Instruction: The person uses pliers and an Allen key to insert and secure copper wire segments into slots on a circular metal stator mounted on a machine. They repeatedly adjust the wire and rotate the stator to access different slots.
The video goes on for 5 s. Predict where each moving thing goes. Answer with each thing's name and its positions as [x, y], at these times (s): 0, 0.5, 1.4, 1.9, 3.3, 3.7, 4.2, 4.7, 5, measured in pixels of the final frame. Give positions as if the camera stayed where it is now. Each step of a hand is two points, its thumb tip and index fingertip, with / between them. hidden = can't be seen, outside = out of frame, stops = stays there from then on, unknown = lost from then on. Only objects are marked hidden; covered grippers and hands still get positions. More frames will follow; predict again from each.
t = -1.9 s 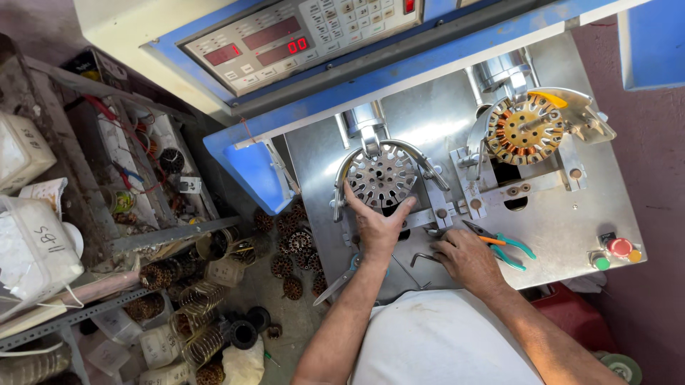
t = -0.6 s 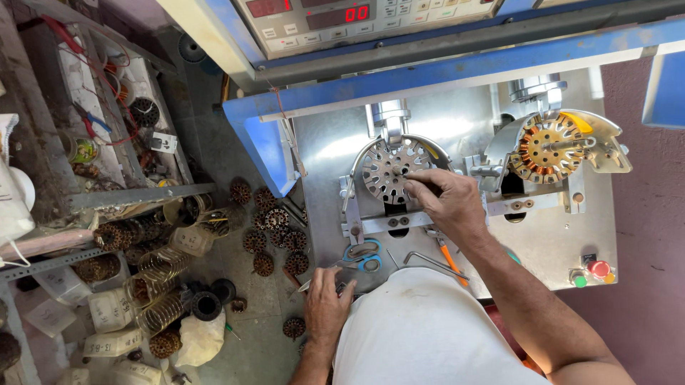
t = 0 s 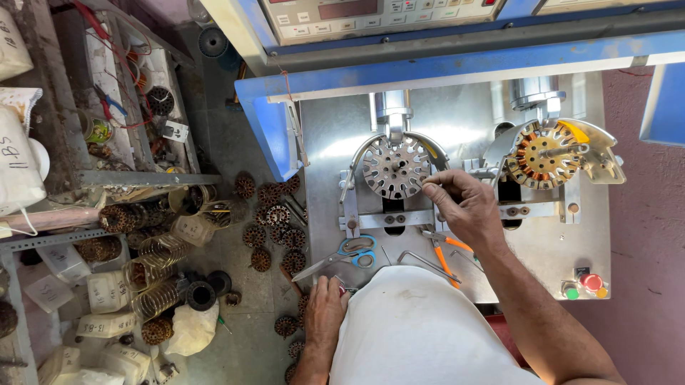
thin copper wire: [421, 183] [421, 190] [424, 206] [423, 207] [423, 213] stops
left hand: [351, 297]/[338, 285] [351, 301]/[340, 276] [352, 301]/[342, 273] [352, 298]/[341, 272] [348, 297]/[342, 277] [348, 297]/[341, 278] [350, 295]/[334, 281] [346, 301]/[340, 283] [352, 300]/[340, 281]
right hand: [427, 188]/[427, 185] [428, 197]/[427, 194] [431, 219]/[430, 214] [432, 220]/[431, 215] [436, 230]/[433, 223] [434, 229]/[433, 222] [441, 230]/[439, 221] [439, 232]/[437, 224] [435, 232]/[434, 223]

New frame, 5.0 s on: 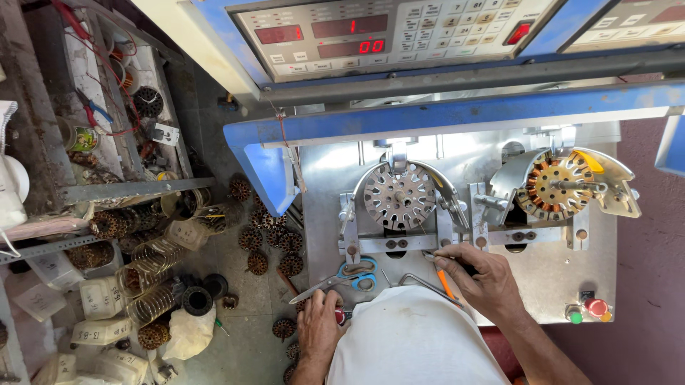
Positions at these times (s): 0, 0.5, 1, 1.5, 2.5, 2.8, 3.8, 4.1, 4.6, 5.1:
thin copper wire: [426, 244] [426, 244] [424, 251] [410, 244] [399, 189] [419, 207] [389, 214] [406, 186] [394, 189] [395, 209]
left hand: [349, 324]/[338, 304] [346, 326]/[338, 305] [400, 289]/[395, 276] [415, 270]/[421, 269] [351, 324]/[352, 315] [325, 318]/[329, 309] [313, 312]/[320, 302] stops
right hand: [439, 264]/[437, 254] [438, 267]/[438, 257] [437, 281]/[437, 271] [436, 282]/[433, 270] [403, 196]/[409, 195] [423, 208]/[424, 210] [389, 222]/[396, 226] [409, 186]/[416, 190] [401, 189]/[404, 192] [397, 219]/[403, 216]

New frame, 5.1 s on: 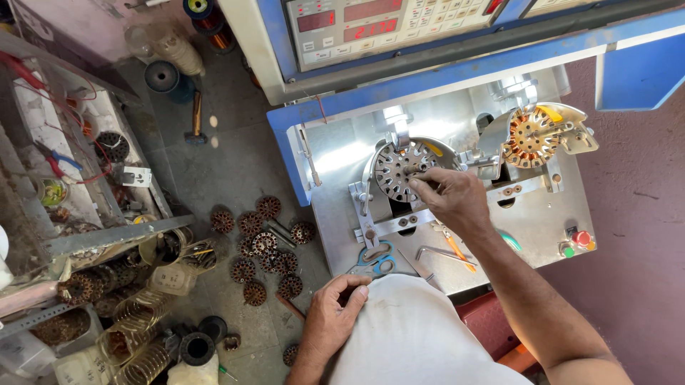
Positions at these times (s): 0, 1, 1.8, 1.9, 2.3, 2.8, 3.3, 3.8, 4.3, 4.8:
left hand: [365, 290]/[366, 282] [437, 260]/[429, 254] [422, 249]/[416, 244] stops
right hand: [414, 185]/[417, 182] [480, 234]/[474, 225] [479, 248]/[476, 245] [479, 248]/[476, 246] [481, 248]/[478, 246] [483, 250]/[480, 248] [482, 251]/[478, 248] [482, 252]/[480, 251] [496, 243]/[490, 239] [557, 231]/[564, 233]

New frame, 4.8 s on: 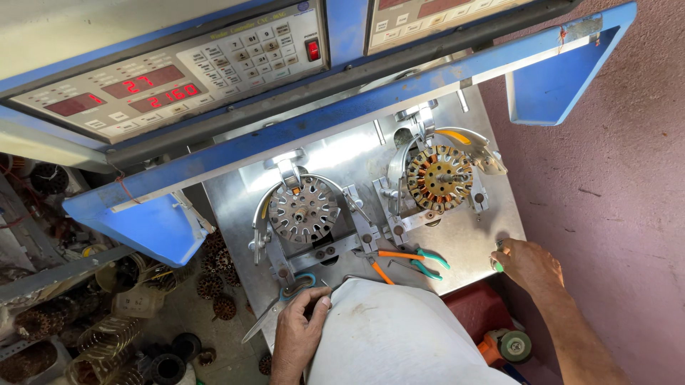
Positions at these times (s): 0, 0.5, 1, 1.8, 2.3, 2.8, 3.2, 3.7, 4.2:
copper-wound stator: [440, 178] [440, 178] [440, 178] [440, 178] [440, 178] [438, 164] stops
left hand: [327, 299]/[328, 293] [328, 299]/[328, 293] [328, 300]/[327, 294] [327, 299]/[328, 295] [426, 264]/[404, 219] [468, 192]/[402, 170] [462, 187]/[415, 167] [460, 189]/[411, 169] [450, 257]/[439, 228]
right hand: [492, 258]/[502, 259] [495, 257]/[504, 255] [495, 256]/[505, 253] [499, 253]/[506, 249] [519, 165]/[522, 160] [427, 101]/[419, 104] [421, 102]/[416, 104] [428, 97]/[423, 105] [502, 139]/[492, 136]

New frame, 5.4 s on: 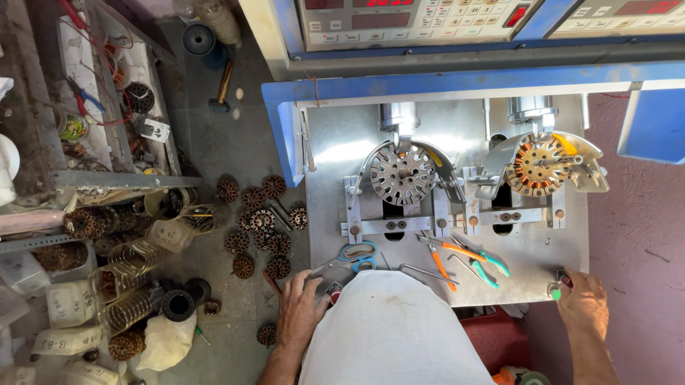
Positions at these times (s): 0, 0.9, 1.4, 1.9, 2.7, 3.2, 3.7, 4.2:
silver slotted stator: [402, 173] [402, 173] [402, 173] [402, 173] [402, 173] [402, 173] [401, 192] [398, 195]
left hand: [329, 300]/[319, 275] [338, 294]/[329, 268] [338, 297]/[328, 274] [356, 285]/[348, 266] [341, 303]/[323, 270] [360, 276]/[352, 261] [369, 200]/[375, 184] [365, 192]/[375, 170]
right hand: [557, 283]/[564, 268] [552, 295]/[585, 273] [566, 296]/[598, 280] [529, 280]/[537, 263] [502, 274]/[506, 259] [478, 207]/[478, 198] [376, 162]/[381, 152] [387, 164]/[389, 162]

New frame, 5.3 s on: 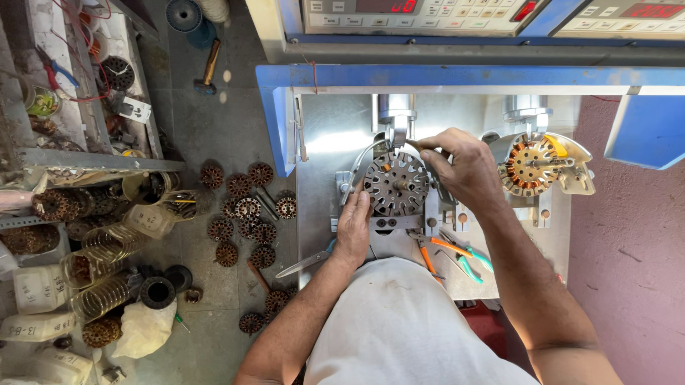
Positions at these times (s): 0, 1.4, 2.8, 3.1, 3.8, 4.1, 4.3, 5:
silver slotted stator: [396, 184] [395, 166] stops
left hand: [361, 193]/[369, 175] [332, 294]/[319, 276] [334, 289]/[308, 265] [333, 293]/[307, 269] [390, 236]/[386, 231] [407, 234]/[404, 226] [363, 218]/[373, 217] [353, 77]/[361, 93]
right hand: [422, 154]/[421, 146] [451, 253]/[453, 239] [441, 242]/[440, 227] [440, 234]/[441, 220] [456, 194]/[464, 173] [451, 179]/[454, 162] [448, 198]/[458, 171] [414, 267]/[424, 245]

